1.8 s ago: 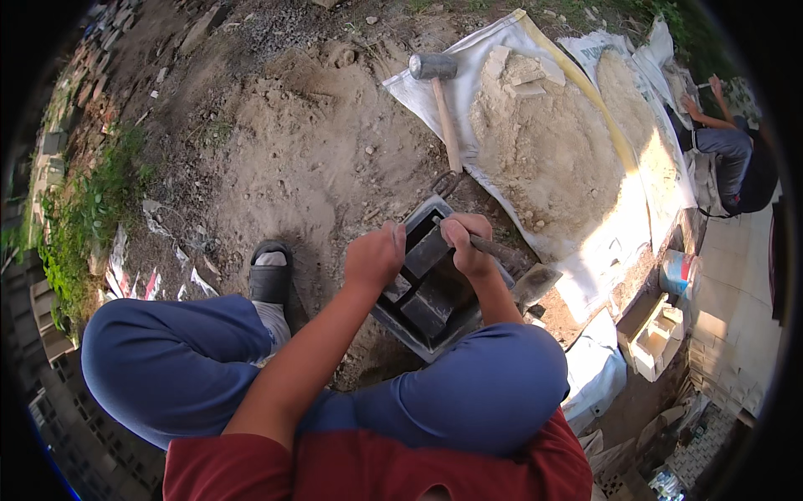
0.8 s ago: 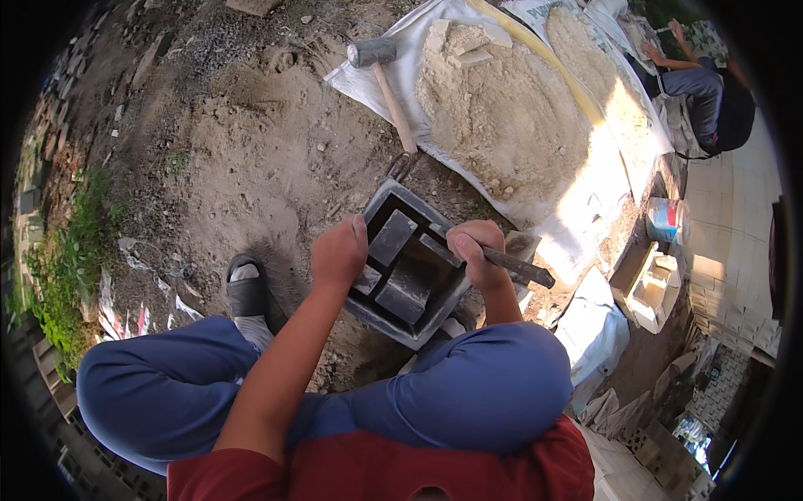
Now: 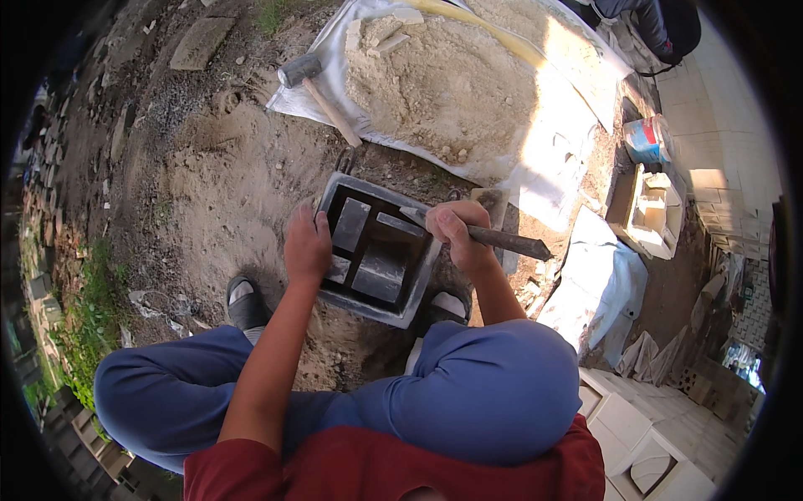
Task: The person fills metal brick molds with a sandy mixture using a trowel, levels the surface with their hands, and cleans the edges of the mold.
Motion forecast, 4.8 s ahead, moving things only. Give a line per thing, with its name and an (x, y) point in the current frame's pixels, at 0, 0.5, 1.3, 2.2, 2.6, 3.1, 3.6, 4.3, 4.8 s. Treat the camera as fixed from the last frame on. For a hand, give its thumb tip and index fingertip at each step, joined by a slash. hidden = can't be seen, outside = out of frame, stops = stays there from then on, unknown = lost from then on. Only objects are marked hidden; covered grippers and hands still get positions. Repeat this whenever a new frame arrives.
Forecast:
long-handled metal scraper: (474, 234) (494, 232) (477, 239) (464, 233) (461, 238) (466, 233) (471, 246) (448, 284) (425, 304)
left hand: (322, 215)/(312, 205) (390, 257)/(402, 219) (389, 260)/(400, 218) (365, 235)/(352, 194) (359, 234)/(349, 195) (363, 232)/(353, 194) (354, 235)/(349, 195) (381, 245)/(370, 206) unknown
right hand: (432, 209)/(450, 233) (470, 199)/(465, 231) (466, 203)/(452, 235) (435, 206)/(438, 236) (434, 208)/(436, 238) (444, 203)/(443, 234) (451, 207)/(452, 245) (419, 254)/(428, 282) (395, 284)/(401, 297)

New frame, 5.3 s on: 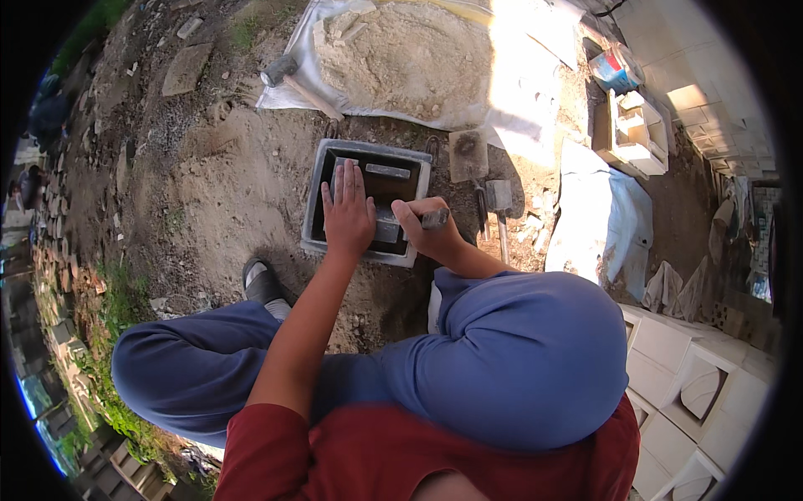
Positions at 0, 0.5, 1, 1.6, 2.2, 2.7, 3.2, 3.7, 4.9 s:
long-handled metal scraper: (419, 219) (413, 230) (468, 187) (530, 148) (518, 156) stops
square-bladed trowel: (473, 173) (473, 173) (473, 173) (473, 173) (473, 173) (472, 160) (467, 178) (471, 151) (442, 49)
right hand: (393, 206)/(404, 227) (388, 224)/(396, 240) (465, 155)/(471, 195) (559, 169)/(547, 154) (492, 155)/(485, 159) (473, 166)/(468, 167) (467, 202)/(478, 194) (477, 167)/(487, 169) (454, 74)/(456, 64)

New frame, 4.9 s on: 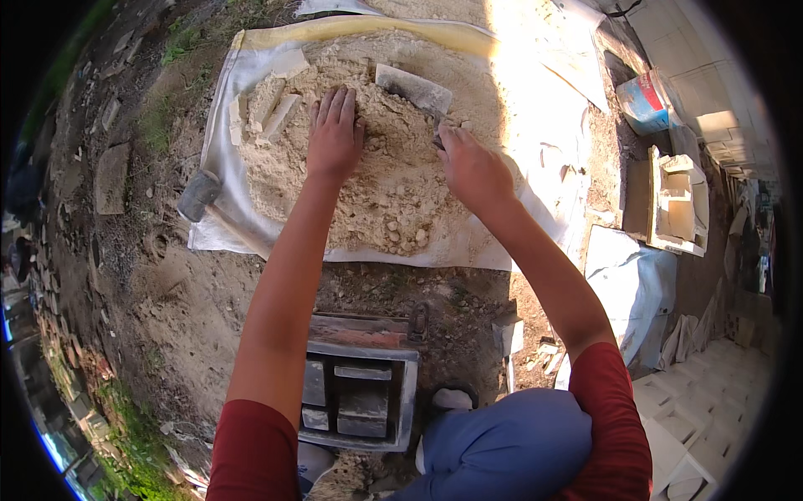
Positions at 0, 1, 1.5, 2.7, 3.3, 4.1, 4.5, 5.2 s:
square-bladed trowel: (424, 106) (412, 147) (412, 147) (399, 116) (409, 147) (422, 137) (443, 88) (408, 147)
left hand: (361, 120)/(351, 90) (372, 150)/(352, 114) (365, 147)/(354, 117) (344, 116)/(331, 97) (345, 143)/(336, 114) (349, 143)/(337, 110) (361, 140)/(340, 110) (358, 136)/(335, 108)
right hand: (446, 153)/(448, 131) (506, 127)/(502, 116) (447, 162)/(456, 147) (409, 169)/(422, 171) (427, 166)/(453, 191) (421, 148)/(464, 170) (445, 112)/(476, 129) (416, 169)/(438, 196)

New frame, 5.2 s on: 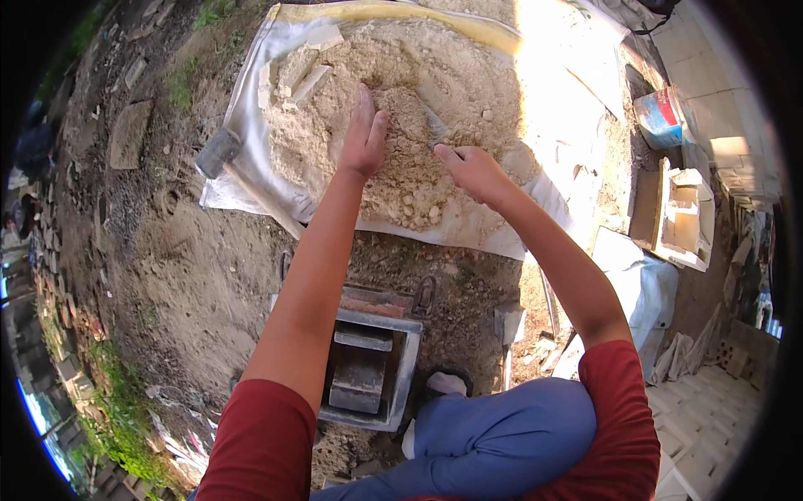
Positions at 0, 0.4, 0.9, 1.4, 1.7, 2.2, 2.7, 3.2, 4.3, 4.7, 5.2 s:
square-bladed trowel: (434, 129) (446, 73) (453, 134) (502, 150) (476, 145) (445, 127) (457, 134) (475, 157) (466, 144) (468, 154) (504, 205)
left hand: (388, 111)/(368, 84) (377, 109)/(360, 85) (383, 113)/(367, 85) (399, 119)/(382, 87) (405, 123)/(393, 93) (411, 127)/(398, 92) (424, 104)/(412, 70) unknown
right hand: (440, 149)/(458, 179) (458, 115)/(477, 128) (476, 137)/(511, 165) (521, 149)/(556, 178) (491, 145)/(530, 176) (451, 135)/(479, 162) (474, 140)/(490, 178) (485, 164)/(500, 200) (479, 150)/(493, 181) (482, 161)/(499, 201) (548, 258)/(557, 285)

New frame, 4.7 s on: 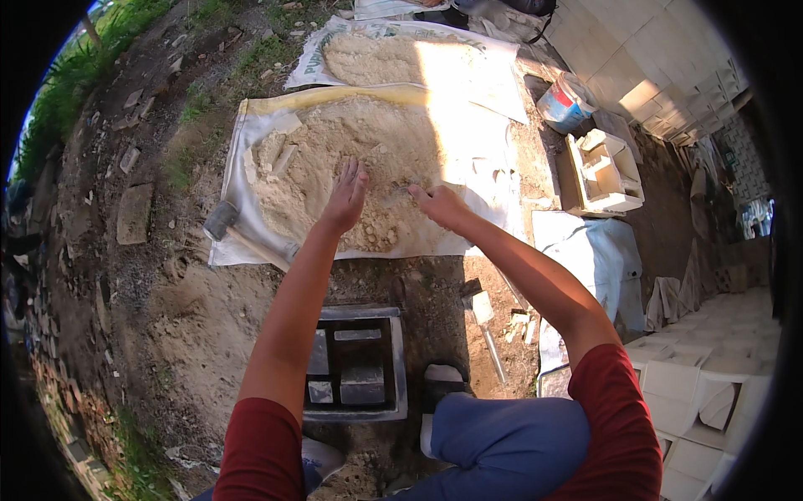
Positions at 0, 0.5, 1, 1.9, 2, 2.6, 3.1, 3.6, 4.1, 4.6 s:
square-bladed trowel: (401, 188) (426, 210) (415, 340) (399, 368) (399, 366) (389, 372) (384, 372) (382, 375) (380, 379) (388, 381)
left hand: (364, 174)/(360, 161) (286, 226)/(314, 204) (285, 349)/(286, 322) (332, 382)/(312, 358) stops
right hand: (410, 188)/(433, 214) (463, 225)/(487, 249) (477, 342)/(518, 356) (426, 369)/(466, 358) (422, 368)/(464, 359) (413, 367)/(449, 374) (403, 364)/(436, 376) (397, 364)/(424, 379) (398, 365)/(414, 383) (406, 369)/(423, 379)

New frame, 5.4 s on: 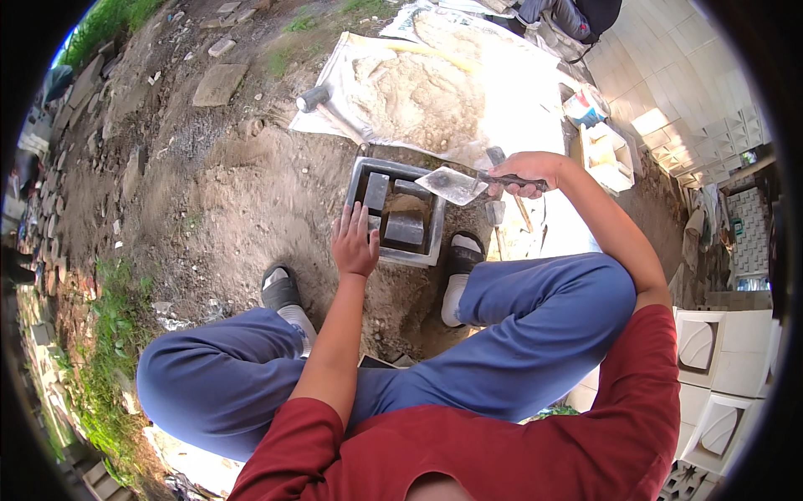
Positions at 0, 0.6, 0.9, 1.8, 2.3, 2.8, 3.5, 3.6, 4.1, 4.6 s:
square-bladed trowel: (465, 185) (473, 153) (466, 153) (473, 162) (467, 164) (470, 166) (473, 169) stops
left hand: (376, 229)/(366, 206) (410, 221)/(399, 199) (404, 217)/(391, 199) (418, 225)/(421, 215) (416, 230)/(416, 220) (420, 234)/(418, 219) (412, 223)/(399, 212) (414, 226)/(401, 216) (422, 238)/(417, 225) (418, 226)/(405, 219)
right hand: (489, 173)/(495, 196) (486, 152)/(492, 171) (480, 154)/(487, 174) (483, 164)/(490, 183) (480, 168)/(488, 184) (481, 171)/(489, 186) (483, 175)/(490, 190) stops

